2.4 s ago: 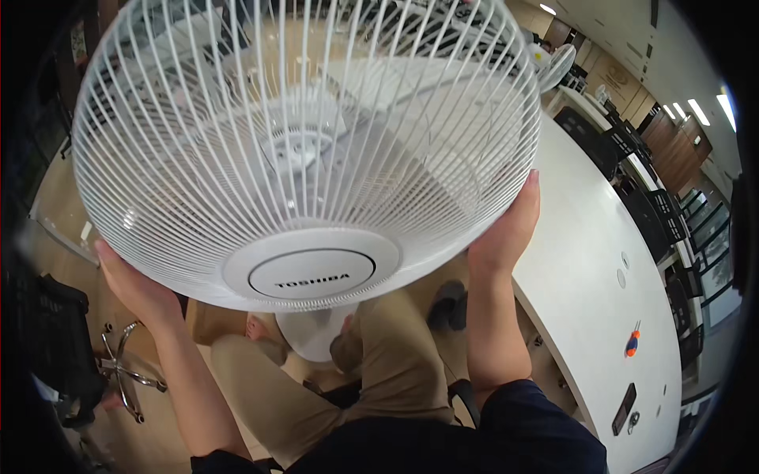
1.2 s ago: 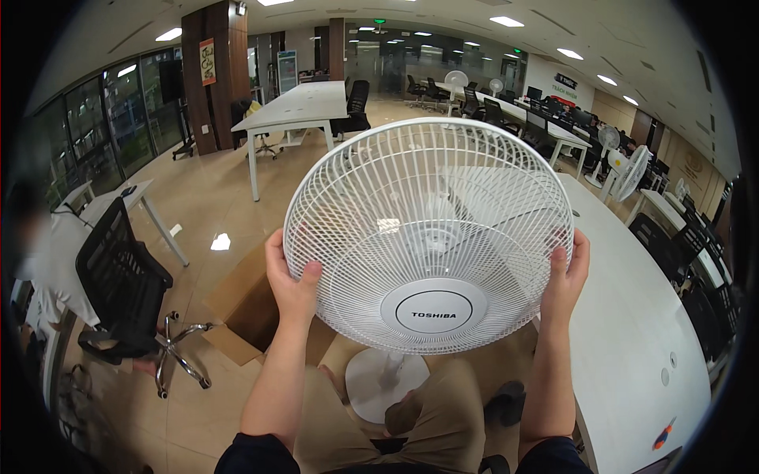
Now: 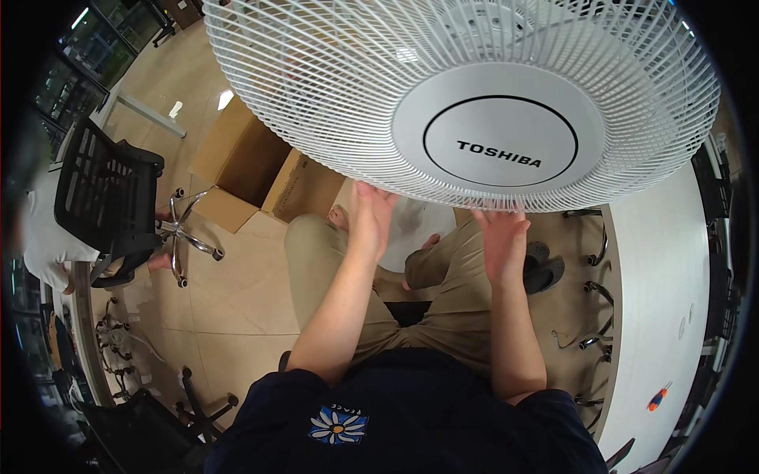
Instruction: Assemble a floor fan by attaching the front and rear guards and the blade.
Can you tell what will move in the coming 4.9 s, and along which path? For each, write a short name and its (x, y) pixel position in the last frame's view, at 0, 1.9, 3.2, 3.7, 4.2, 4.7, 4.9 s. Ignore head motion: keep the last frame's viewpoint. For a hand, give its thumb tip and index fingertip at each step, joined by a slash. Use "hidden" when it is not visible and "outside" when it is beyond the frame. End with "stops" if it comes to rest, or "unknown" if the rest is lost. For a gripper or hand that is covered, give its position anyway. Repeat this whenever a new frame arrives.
white Toshiba front fan guard: (498, 124) (502, 118) (487, 107) (464, 111) (486, 117) (500, 113) (503, 112)

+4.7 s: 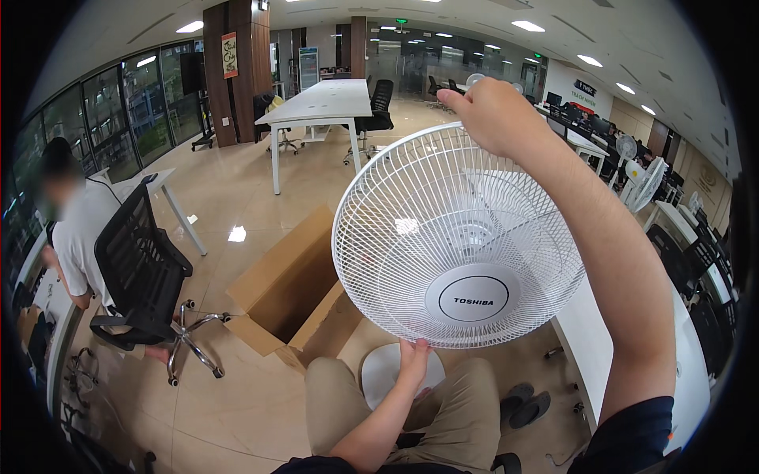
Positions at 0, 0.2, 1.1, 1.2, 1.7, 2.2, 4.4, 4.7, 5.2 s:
white Toshiba front fan guard: (472, 284) (474, 283) (480, 285) (484, 284) (487, 263) (483, 274) (460, 282) (435, 298) (461, 276)
left hand: (420, 337)/(411, 319) (422, 338)/(413, 321) (431, 336)/(419, 318) (433, 334)/(422, 317) (434, 326)/(422, 313) (419, 341)/(409, 324) (302, 209)/(314, 205) (298, 206)/(312, 206) (334, 152)/(347, 154)
right hand: (444, 95)/(478, 129) (445, 89)/(476, 120) (350, 152)/(388, 152) (357, 151)/(392, 148) (362, 170)/(367, 157) (555, 128)/(547, 150) (575, 294)/(574, 277) unknown

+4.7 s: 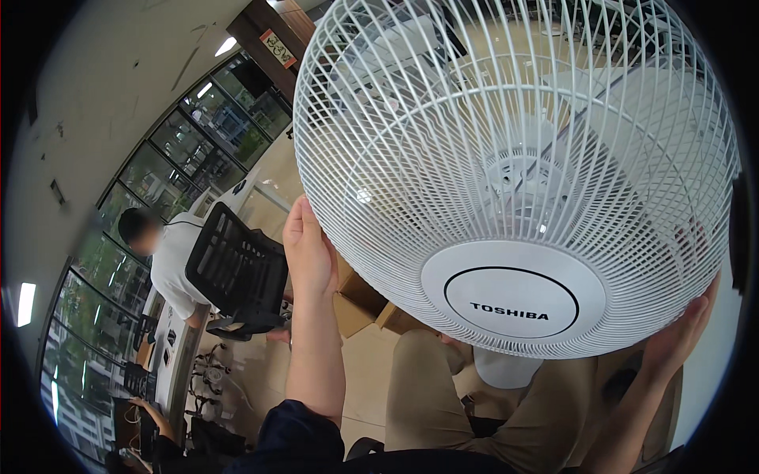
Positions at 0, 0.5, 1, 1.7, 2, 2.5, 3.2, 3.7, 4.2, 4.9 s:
white Toshiba front fan guard: (511, 275) (518, 264) (511, 262) (508, 264) (503, 255) (503, 280) (552, 243) (569, 244) (580, 247) (602, 234)
left hand: (303, 199)/(326, 190) (296, 132)/(324, 121) (295, 132)/(324, 119) (293, 117)/(327, 102) (294, 117)/(325, 104) (301, 107)/(347, 105) (312, 188)/(355, 163) (306, 204)/(345, 174) (292, 211)/(335, 177) (386, 304)/(406, 277)

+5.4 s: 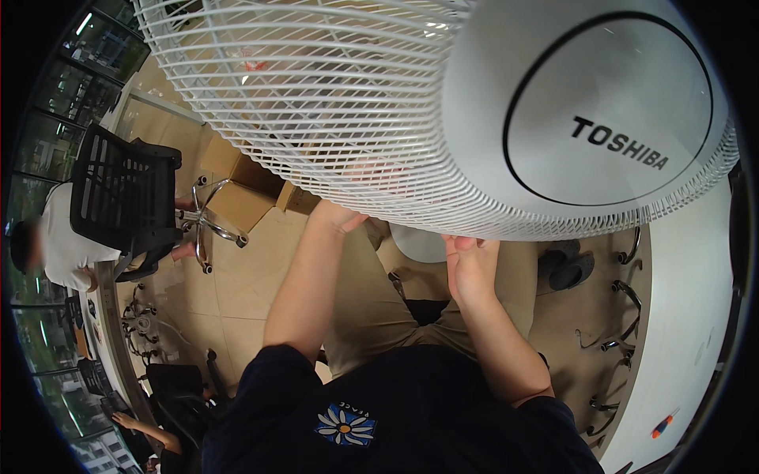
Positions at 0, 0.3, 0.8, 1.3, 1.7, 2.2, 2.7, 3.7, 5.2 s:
white Toshiba front fan guard: (595, 104) (609, 114) (601, 117) (604, 117) (597, 104) (559, 107) (579, 141) (440, 379) (447, 366)
left hand: (378, 168)/(394, 155) (360, 164)/(388, 150) (360, 174)/(381, 159) (328, 167)/(355, 155) (272, 181)/(300, 137) (278, 186)/(299, 142) (304, 204)/(323, 159) (280, 309)/(314, 322) (275, 358)/(302, 307)
right hand: (457, 235)/(463, 209) (459, 236)/(468, 209) (449, 240)/(464, 216) (467, 251)/(464, 207) (477, 238)/(459, 197) (602, 244)/(566, 190) (611, 262)/(577, 215) (558, 319)/(539, 307) (538, 359)/(531, 360)

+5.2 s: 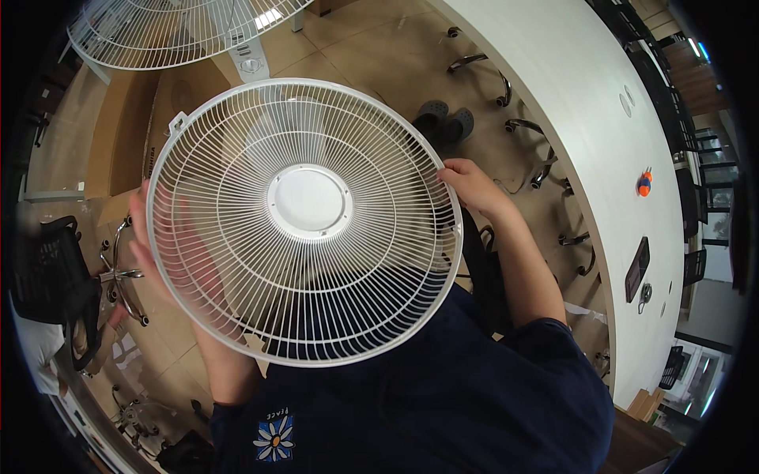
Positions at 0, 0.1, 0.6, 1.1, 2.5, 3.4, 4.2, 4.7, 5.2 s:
white Toshiba front fan guard: (310, 203) (309, 195) (307, 189) (306, 187) (298, 181) (212, 226) (97, 266) (150, 233) (178, 225)
left hand: (129, 248)/(143, 195) (147, 233)/(160, 187) (163, 235)/(151, 184) (171, 240)/(146, 191) (198, 224)/(183, 191) (149, 289)/(150, 264) (179, 341)/(146, 354) (231, 334)/(190, 349) (239, 321)/(199, 320)
right hand: (437, 179)/(433, 187) (434, 167)/(430, 175) (430, 161)/(429, 167) (427, 151)/(425, 158) (450, 125)/(457, 143) (344, 136)/(330, 130) (236, 207)/(228, 207) (256, 201)/(249, 199) (290, 197)/(286, 191)

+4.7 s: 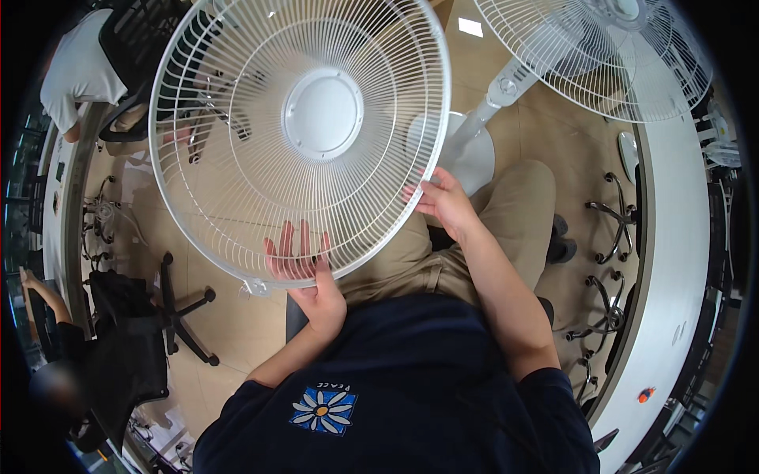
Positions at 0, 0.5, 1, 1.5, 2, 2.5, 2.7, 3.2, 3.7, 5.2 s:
white Toshiba front fan guard: (323, 115) (352, 136) (405, 154) (420, 156) (431, 162) (440, 158) (455, 181) (555, 314) (557, 281) (579, 230)
left hand: (322, 263)/(268, 240) (336, 258)/(295, 223) (338, 234)/(314, 194) (373, 231)/(360, 199) (422, 274)/(418, 272) (431, 275)/(423, 272) (447, 292)/(434, 276) (557, 333)/(563, 297) (547, 150)/(556, 108) (477, 109)/(519, 87)
right hand: (424, 182)/(416, 173) (451, 204)/(448, 195) (453, 278)/(461, 266) (462, 270)/(466, 263) (461, 273)/(471, 266) (469, 274)/(475, 269) (474, 281)/(484, 277) (575, 316)/(615, 311) (607, 305)/(615, 258) (571, 85)/(591, 68)

